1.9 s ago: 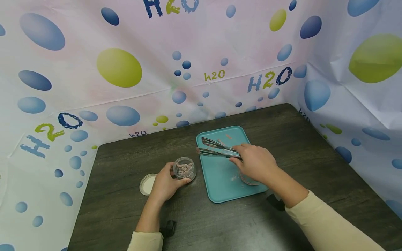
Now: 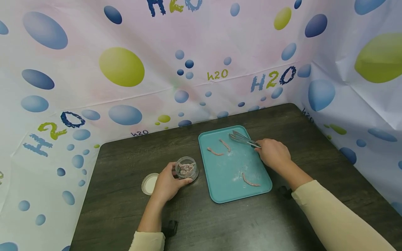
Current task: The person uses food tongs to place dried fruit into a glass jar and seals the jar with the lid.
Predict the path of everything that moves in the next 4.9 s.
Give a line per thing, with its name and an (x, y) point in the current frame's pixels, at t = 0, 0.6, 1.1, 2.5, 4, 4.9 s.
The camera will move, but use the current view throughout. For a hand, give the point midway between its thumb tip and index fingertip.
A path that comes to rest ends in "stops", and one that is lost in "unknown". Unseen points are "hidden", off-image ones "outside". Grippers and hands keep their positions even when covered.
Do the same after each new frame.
metal food tongs: (247, 141) (247, 142) (248, 140) (222, 146) (206, 164) (230, 146)
short dried fruit strip: (231, 135) (231, 135) (229, 134) (199, 142) (185, 164) hidden
right hand: (256, 147) (256, 148) (257, 147) (235, 154) (219, 170) (241, 154)

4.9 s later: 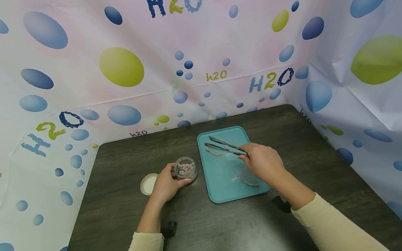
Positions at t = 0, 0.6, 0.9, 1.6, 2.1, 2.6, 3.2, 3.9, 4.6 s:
metal food tongs: (229, 146) (236, 145) (240, 146) (241, 151) (242, 150) (242, 150) (236, 149) (220, 154) (206, 165)
pink dried fruit strip: (224, 146) (224, 146) (224, 146) (224, 146) (222, 145) (223, 145) (216, 144) (197, 148) (184, 163)
right hand: (239, 154) (246, 153) (249, 154) (250, 157) (252, 157) (253, 157) (248, 155) (235, 161) (223, 173)

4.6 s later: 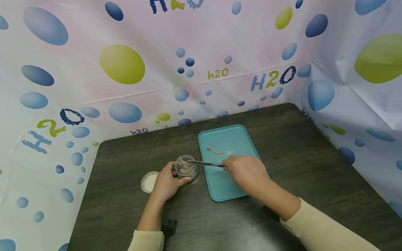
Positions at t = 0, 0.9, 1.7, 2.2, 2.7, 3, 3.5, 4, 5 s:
metal food tongs: (207, 164) (209, 160) (222, 148) (230, 146) (236, 150) stops
right hand: (224, 172) (222, 166) (234, 154) (240, 153) (245, 157) (246, 158) stops

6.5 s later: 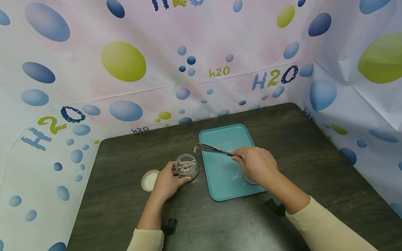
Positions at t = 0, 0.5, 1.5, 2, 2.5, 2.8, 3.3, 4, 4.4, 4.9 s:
metal food tongs: (218, 151) (209, 156) (208, 158) (220, 155) (233, 154) (243, 156) (256, 164) (269, 180) (274, 184) (276, 184)
curved dried fruit strip: (197, 146) (189, 151) (190, 162) stops
right hand: (233, 158) (223, 163) (221, 164) (230, 161) (243, 161) (254, 164) (267, 172) (282, 188) (288, 193) (290, 193)

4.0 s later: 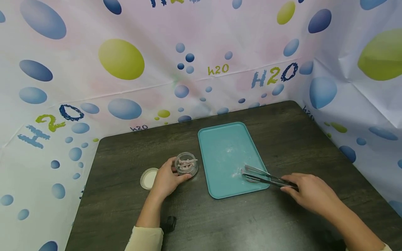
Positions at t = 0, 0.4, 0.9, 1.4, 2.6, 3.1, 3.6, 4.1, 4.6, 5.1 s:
metal food tongs: (268, 178) (273, 182) (274, 183) (274, 179) (249, 161) (229, 158) (214, 158) (204, 160) (201, 161) (199, 161)
long curved dried fruit strip: (247, 179) (247, 179) (249, 179) (250, 175) (226, 157) (207, 156) (192, 156) (182, 158) (181, 161) (181, 163)
right hand: (281, 186) (286, 191) (289, 191) (288, 188) (264, 170) (245, 165) (230, 164) (219, 167) (217, 167) (215, 167)

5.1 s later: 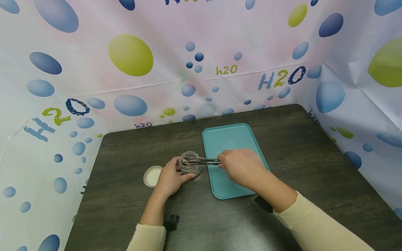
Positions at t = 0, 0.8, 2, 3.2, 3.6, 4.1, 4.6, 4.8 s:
metal food tongs: (205, 161) (216, 155) (259, 146) (289, 155) stops
right hand: (221, 168) (229, 161) (267, 155) (298, 164) (297, 165) (288, 158) (264, 152) (254, 149)

